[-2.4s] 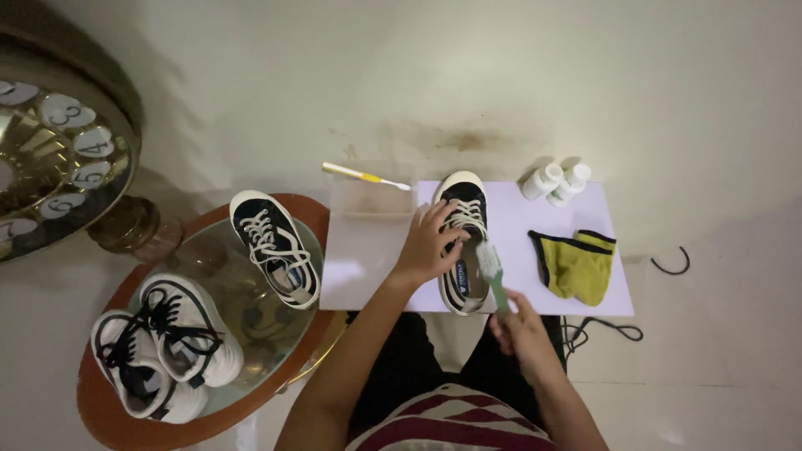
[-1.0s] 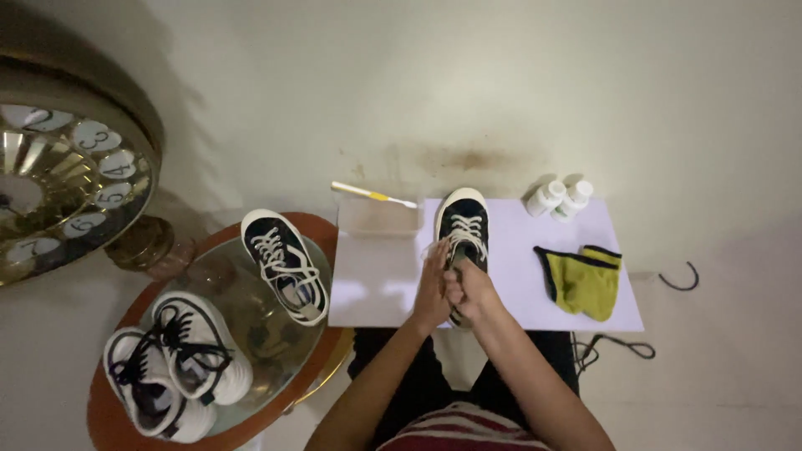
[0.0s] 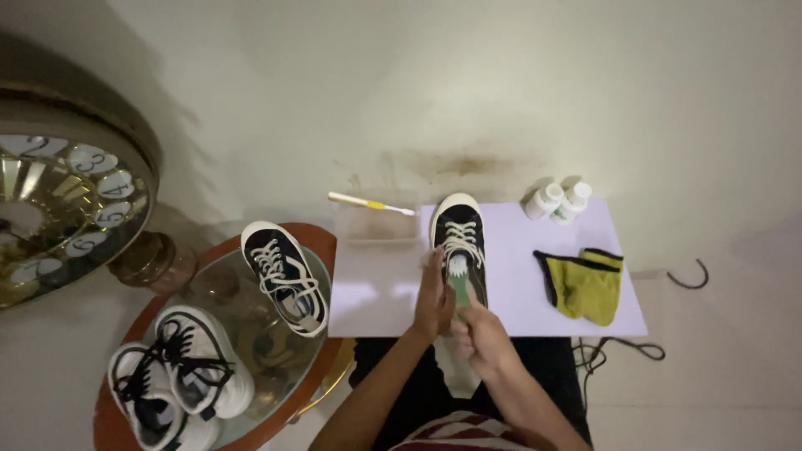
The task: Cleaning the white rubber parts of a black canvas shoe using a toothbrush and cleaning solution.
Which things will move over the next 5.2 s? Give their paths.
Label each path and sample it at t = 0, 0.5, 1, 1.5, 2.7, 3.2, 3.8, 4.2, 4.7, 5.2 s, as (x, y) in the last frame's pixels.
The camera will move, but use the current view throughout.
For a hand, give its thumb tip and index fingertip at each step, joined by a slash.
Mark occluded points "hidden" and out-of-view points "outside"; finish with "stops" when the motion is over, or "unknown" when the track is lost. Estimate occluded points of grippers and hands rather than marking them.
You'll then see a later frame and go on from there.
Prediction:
green shoe brush: (460, 284) (467, 273) (459, 269) (452, 275) (454, 262) (453, 266) (455, 271) (464, 267) stops
right hand: (462, 307)/(454, 301) (473, 283)/(479, 291) (456, 277)/(452, 270) (453, 293)/(451, 293) (448, 263)/(451, 268) (449, 270)/(451, 268) (448, 281)/(447, 277) (468, 267)/(479, 271) (464, 260)/(473, 268) (457, 262)/(457, 265)

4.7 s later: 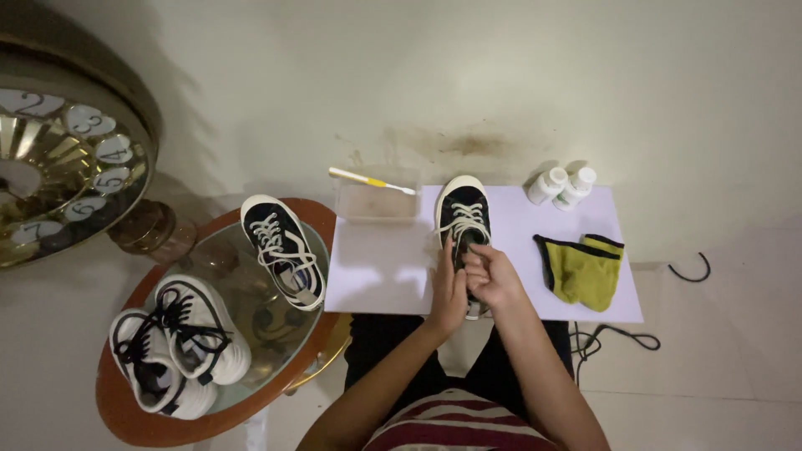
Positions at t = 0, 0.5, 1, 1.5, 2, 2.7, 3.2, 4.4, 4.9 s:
green shoe brush: (471, 248) (471, 246) (468, 244) (470, 257) (471, 258) (453, 261) (465, 286) (464, 279) (471, 255)
left hand: (461, 268)/(451, 235) (460, 274)/(455, 240) (461, 272)/(454, 238) (461, 272)/(449, 241) (463, 272)/(453, 241) (452, 266)/(446, 237) (453, 272)/(449, 239) (474, 226)/(468, 220) (475, 241)/(470, 234)
right hand: (471, 244)/(480, 253) (464, 246)/(464, 248) (463, 250)/(472, 253) (470, 259)/(474, 265) (471, 272)/(472, 268) (459, 290)/(456, 283) (470, 310)/(467, 294) (484, 288)/(469, 279) (465, 253)/(463, 258)

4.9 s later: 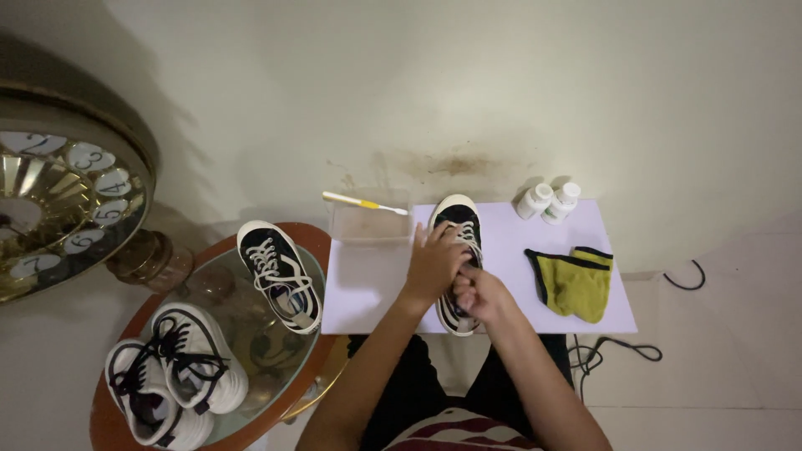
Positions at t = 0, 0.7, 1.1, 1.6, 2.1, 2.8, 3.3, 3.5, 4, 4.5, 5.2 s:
green shoe brush: (469, 269) (468, 279) (465, 273) (460, 263) (456, 261) (454, 259) (394, 226) (396, 219) (398, 228) (494, 259) (478, 320)
left hand: (472, 255)/(466, 249) (453, 268)/(456, 241) (449, 262)/(450, 247) (447, 270)/(449, 246) (443, 264)/(445, 244) (449, 270)/(447, 242) (418, 248)/(437, 230) (415, 242)/(434, 224) (462, 249)/(466, 230) (463, 258)/(461, 245) (469, 251)/(468, 247)
right hand: (462, 268)/(461, 273) (468, 289)/(461, 295) (461, 283)/(463, 295) (454, 282)/(453, 290) (449, 272)/(449, 281) (446, 267)/(442, 275) (417, 248)/(419, 244) (413, 222)/(410, 229) (417, 237)/(421, 242) (503, 275)/(496, 289) (489, 336)/(467, 338)

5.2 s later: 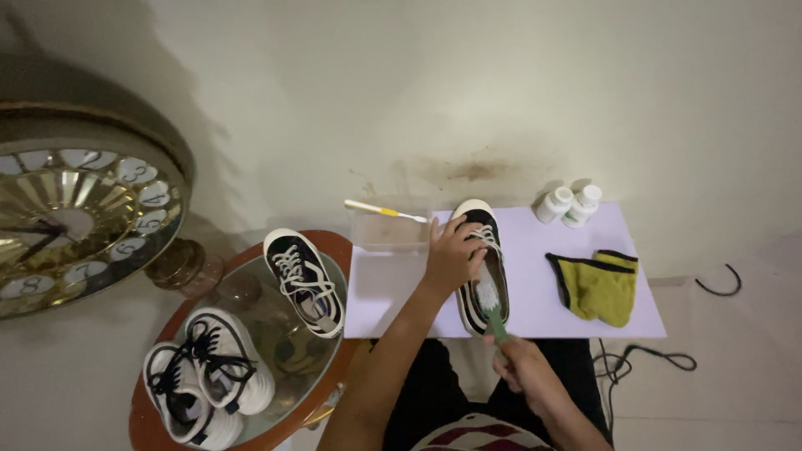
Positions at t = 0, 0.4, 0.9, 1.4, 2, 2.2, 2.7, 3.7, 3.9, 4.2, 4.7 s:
green shoe brush: (495, 319) (483, 257) (487, 273) (481, 268) (473, 259) (479, 271) (472, 259) (468, 286) (475, 261) (483, 270) (476, 257)
black canvas shoe: (480, 267) (471, 262) (469, 263) (465, 262) stops
left hand: (483, 251)/(482, 247) (476, 244)/(478, 239) (474, 243)/(482, 240) (468, 267)/(472, 232) (460, 256)/(458, 252) stops
right hand: (506, 335)/(484, 338) (475, 272)/(473, 279) (491, 284)/(484, 296) (487, 275)/(482, 285) (472, 257)/(472, 267) (482, 277)/(478, 290) (475, 270)/(472, 281) (469, 304)/(473, 310) (472, 277)/(462, 289) (485, 276)/(479, 282) (480, 259)/(480, 266)

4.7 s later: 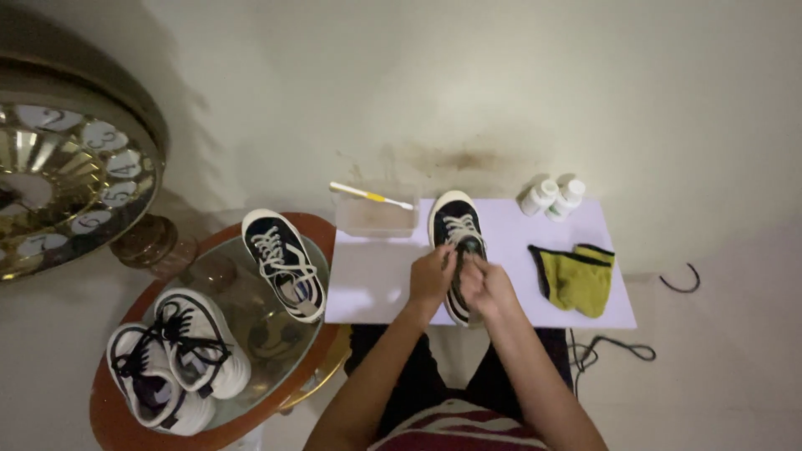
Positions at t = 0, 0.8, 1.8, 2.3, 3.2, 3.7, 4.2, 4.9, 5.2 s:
green shoe brush: (470, 256) (512, 290) (472, 291) (482, 301) (413, 221) (441, 237) (481, 240) (499, 298) (490, 300)
left hand: (454, 254)/(452, 252) (464, 258)/(457, 242) (480, 332)/(448, 268) (484, 337)/(444, 271) (484, 338)/(454, 278) (467, 312)/(444, 277) (466, 317)/(473, 289) (458, 292)/(464, 283) (476, 263)/(473, 250)
right hand: (473, 257)/(474, 264) (533, 330)/(531, 315) (482, 319)/(488, 322) (497, 307)/(497, 306) (430, 239)/(431, 238) (463, 247)/(449, 239) (502, 255)/(487, 244) (507, 319)/(508, 311) (497, 322)/(501, 308)

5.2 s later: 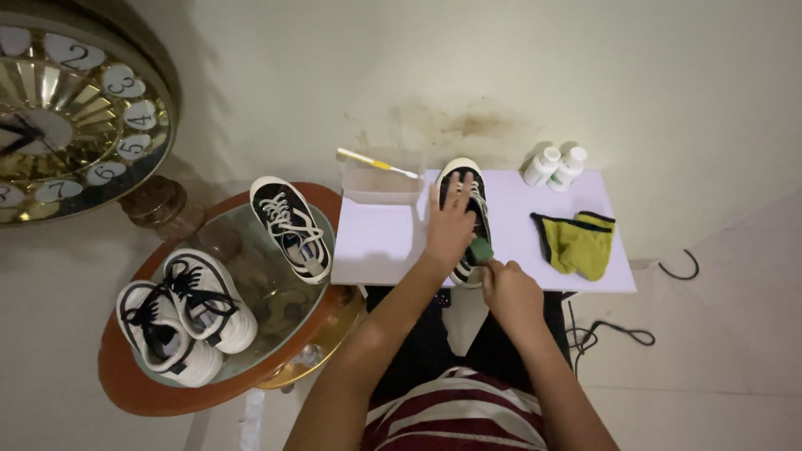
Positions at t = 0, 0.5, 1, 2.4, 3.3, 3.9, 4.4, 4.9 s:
green shoe brush: (482, 254) (474, 238) (474, 243) (477, 235) (500, 230) (494, 222) (485, 215) (485, 232)
black canvas shoe: (466, 223) (465, 224) (467, 223) (468, 222) (477, 231) (482, 226) (475, 217) (474, 227)
left hand: (470, 229)/(468, 215) (462, 209)/(460, 205) (469, 218)/(461, 201) (476, 195)/(474, 189) (470, 220)/(487, 209) (477, 215)/(497, 198) (473, 219)/(487, 198) (471, 224)/(485, 199)
right hand: (489, 273)/(493, 264) (467, 260)/(479, 255) (466, 270)/(476, 254) (497, 260)/(487, 250) (517, 253)/(505, 237) (510, 238)/(509, 244) (496, 243)/(498, 250) (494, 261)/(493, 267)

